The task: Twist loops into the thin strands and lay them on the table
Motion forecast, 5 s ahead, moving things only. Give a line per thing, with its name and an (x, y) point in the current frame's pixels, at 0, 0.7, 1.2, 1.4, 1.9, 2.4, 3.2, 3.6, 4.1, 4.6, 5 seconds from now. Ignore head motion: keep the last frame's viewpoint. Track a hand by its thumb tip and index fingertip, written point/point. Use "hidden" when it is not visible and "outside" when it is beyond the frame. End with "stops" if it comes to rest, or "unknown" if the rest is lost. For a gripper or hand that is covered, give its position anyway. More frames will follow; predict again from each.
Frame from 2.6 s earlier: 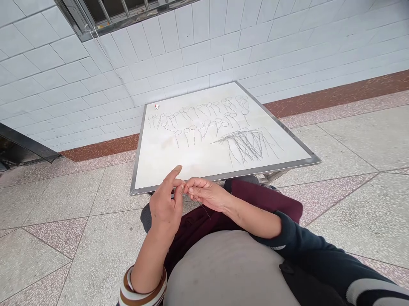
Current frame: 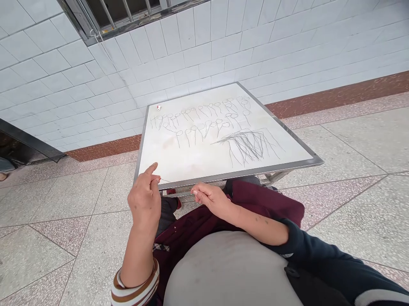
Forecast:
thin wire strand: (176, 184) (188, 186) (197, 159) (213, 148) (232, 139) (230, 142) hidden hidden hidden hidden hidden
thin looped wire strand: (179, 136) (179, 136) (179, 136) (179, 136) (179, 136) (179, 136) (179, 136) (179, 136) (173, 144) (168, 163) (171, 185)
left hand: (154, 179)/(157, 166) (175, 180)/(176, 166) (168, 178)/(164, 166) (169, 185)/(165, 176) (183, 199)/(181, 192) (182, 203)/(180, 197) (167, 200)/(167, 195) (173, 204)/(174, 202) (176, 204)/(176, 204) (175, 203)/(177, 205) (151, 198)/(156, 191)
right hand: (195, 191)/(192, 196) (196, 192)/(193, 195) (210, 177)/(210, 181) (222, 165)/(220, 169) (234, 155)/(231, 158) (230, 152)/(228, 155) (222, 158)/(222, 155) (198, 156)/(197, 153) (179, 151)/(181, 149) (179, 169)/(179, 170) (186, 197)/(190, 199)

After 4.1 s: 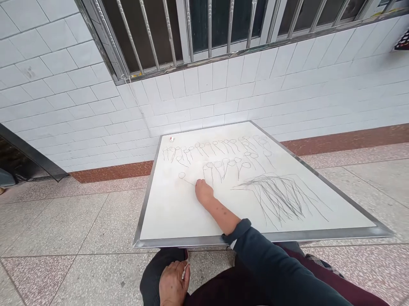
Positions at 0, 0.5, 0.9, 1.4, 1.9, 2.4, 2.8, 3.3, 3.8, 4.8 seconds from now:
thin looped wire strand: (188, 181) (184, 208) (195, 261) (191, 289) (218, 305) outside outside (224, 296) outside outside
left hand: (188, 267)/(189, 266) (189, 270)/(190, 271) (161, 267)/(168, 250) (169, 275)/(171, 258) (200, 281)/(201, 264) (205, 291)/(195, 263) (199, 295)/(192, 263) outside/(208, 273) outside/(204, 285) (218, 302)/(210, 261)
right hand: (194, 190)/(196, 186) (196, 217)/(195, 217) (217, 285)/(219, 283) (214, 305)/outside (210, 282)/(212, 287) (213, 280)/(211, 279) (216, 277)/(211, 276) (223, 284)/(216, 284) (227, 289)/(222, 294) (225, 293)/(218, 298)

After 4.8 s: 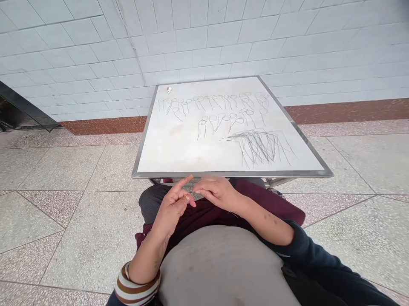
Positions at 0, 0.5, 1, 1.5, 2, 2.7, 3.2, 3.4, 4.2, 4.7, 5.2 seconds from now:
thin looped wire strand: (193, 193) (194, 190) (191, 191) (203, 192) (206, 195) (204, 193) (203, 194) (204, 193) (202, 189) (203, 190) (204, 181)
left hand: (192, 194)/(191, 178) (177, 202)/(176, 186) (189, 190)/(185, 173) (191, 189)/(186, 171) (193, 191)/(191, 175) (190, 188)/(185, 172) (191, 190)/(188, 172) (190, 188)/(187, 172) (190, 198)/(194, 180) (191, 195)/(191, 174) (173, 197)/(175, 178)
right hand: (198, 191)/(193, 196) (204, 185)/(199, 188) (197, 187)/(193, 191) (203, 188)/(197, 188) (202, 186)/(198, 186) (198, 182)/(195, 185) (196, 187)/(196, 190) (198, 185)/(197, 188) (205, 187)/(200, 190) (204, 187)/(199, 190) (211, 178)/(207, 183)

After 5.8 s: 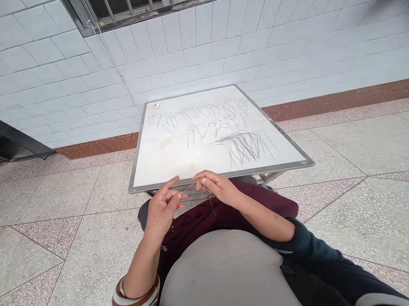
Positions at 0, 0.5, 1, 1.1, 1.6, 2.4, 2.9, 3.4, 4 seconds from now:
thin looped wire strand: (194, 183) (199, 176) (200, 196) (203, 198) (200, 196) (192, 195) (191, 198) (187, 195) (188, 190)
left hand: (181, 192)/(178, 179) (177, 184)/(172, 173) (192, 189)/(187, 174) (192, 190)/(187, 174) (193, 190)/(187, 175) (190, 190)/(184, 175) (190, 193)/(185, 178) (185, 188)/(180, 175) (182, 181)/(176, 171)
right hand: (200, 180)/(193, 182) (201, 179)/(199, 178) (197, 189)/(195, 192) (198, 187)/(197, 195) (197, 193)/(199, 199) (193, 194)/(189, 199) (191, 196)/(191, 202) (192, 195)/(188, 200) (195, 195)/(193, 199)

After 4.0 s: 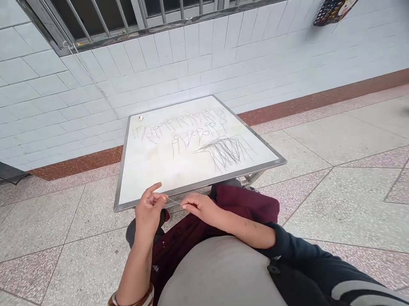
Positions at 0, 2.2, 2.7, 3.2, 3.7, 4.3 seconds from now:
thin looped wire strand: hidden hidden (157, 171) (139, 197) (138, 218) (152, 223)

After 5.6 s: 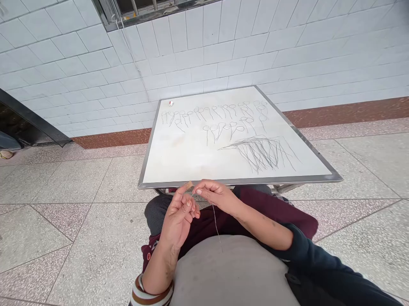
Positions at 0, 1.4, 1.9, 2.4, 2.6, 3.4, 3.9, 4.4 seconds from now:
thin looped wire strand: (209, 198) (204, 190) (202, 197) (204, 200) (204, 202) (205, 203) (207, 203) (206, 198)
left hand: (191, 200)/(190, 184) (171, 206)/(173, 191) (195, 203)/(196, 189) (195, 213)/(197, 191) (196, 217)/(197, 193) (194, 202)/(190, 181) (198, 202)/(195, 180) (198, 198)/(195, 176)
right hand: (196, 190)/(193, 195) (204, 189)/(201, 192) (203, 196)/(199, 199) (205, 200)/(201, 203) (205, 204)/(201, 207) (202, 199)/(199, 202) (202, 198)/(199, 203) (203, 197)/(199, 198)

